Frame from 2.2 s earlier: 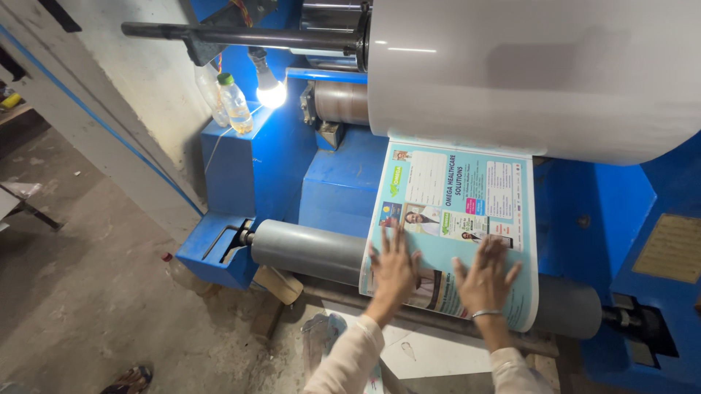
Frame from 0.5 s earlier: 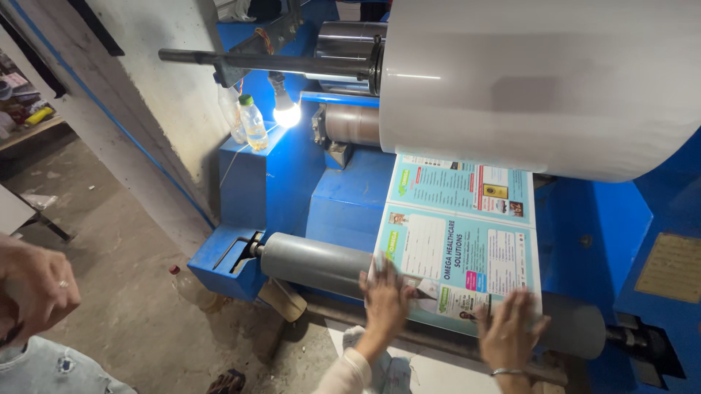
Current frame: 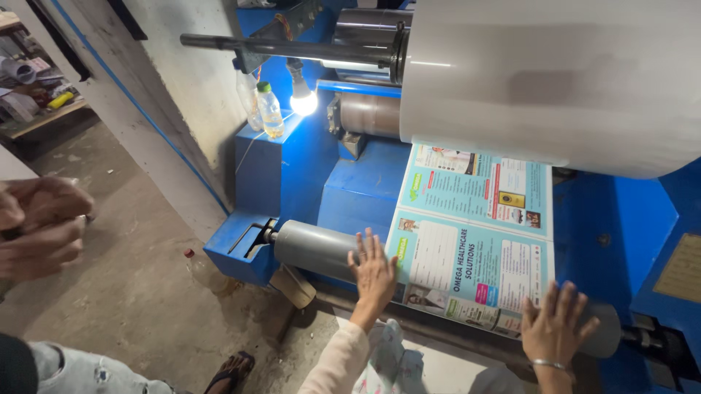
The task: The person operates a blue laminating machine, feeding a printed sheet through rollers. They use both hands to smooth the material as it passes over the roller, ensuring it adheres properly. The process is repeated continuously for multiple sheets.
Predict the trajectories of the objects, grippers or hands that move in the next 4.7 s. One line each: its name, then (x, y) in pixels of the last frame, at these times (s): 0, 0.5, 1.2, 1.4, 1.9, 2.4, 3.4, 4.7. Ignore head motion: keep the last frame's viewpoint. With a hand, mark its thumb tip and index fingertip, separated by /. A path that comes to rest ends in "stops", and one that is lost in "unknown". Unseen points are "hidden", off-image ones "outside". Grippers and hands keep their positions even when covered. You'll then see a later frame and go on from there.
left hand: (399, 259)/(382, 237) (437, 268)/(427, 241) (441, 262)/(432, 235) (417, 261)/(402, 236) (454, 261)/(443, 232) (427, 276)/(412, 247) (452, 280)/(449, 255) (413, 240)/(397, 217)
right hand: (518, 297)/(544, 277) (461, 275)/(472, 247) (464, 273)/(472, 246) (502, 285)/(524, 261) (455, 265)/(469, 237) (489, 285)/(514, 258) (449, 284)/(457, 257) (512, 265)/(535, 245)

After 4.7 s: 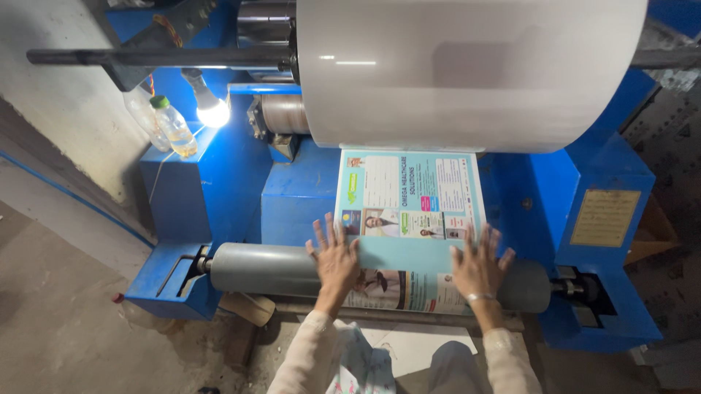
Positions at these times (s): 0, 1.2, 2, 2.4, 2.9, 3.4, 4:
left hand: (356, 240)/(338, 219) (399, 282)/(391, 255) (397, 265)/(388, 241) (401, 251)/(387, 228) (398, 247)/(387, 225) (394, 243)/(381, 220) (396, 252)/(377, 228)
right hand: (453, 247)/(470, 224) (401, 274)/(407, 246) (398, 266)/(407, 236) (402, 256)/(410, 224) (400, 250)/(409, 220) (398, 246)/(405, 217) (400, 256)/(406, 226)

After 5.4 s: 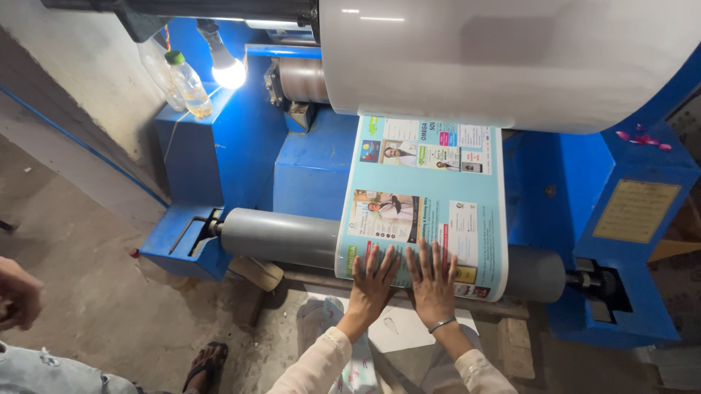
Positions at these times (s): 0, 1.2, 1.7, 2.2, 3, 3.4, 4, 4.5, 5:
left hand: (398, 291)/(398, 256) (397, 303)/(396, 264) (398, 289)/(394, 236) (398, 286)/(406, 242) (398, 272)/(407, 222) (386, 274)/(406, 241) (404, 285)/(403, 224) (397, 285)/(403, 243) (407, 236)/(390, 206)
right hand: (418, 279)/(409, 245) (427, 275)/(415, 245) (420, 296)/(420, 242) (421, 276)/(412, 244) (424, 271)/(417, 222) (419, 270)/(411, 243) (420, 284)/(424, 224) (429, 278)/(418, 243) (416, 234)/(427, 205)

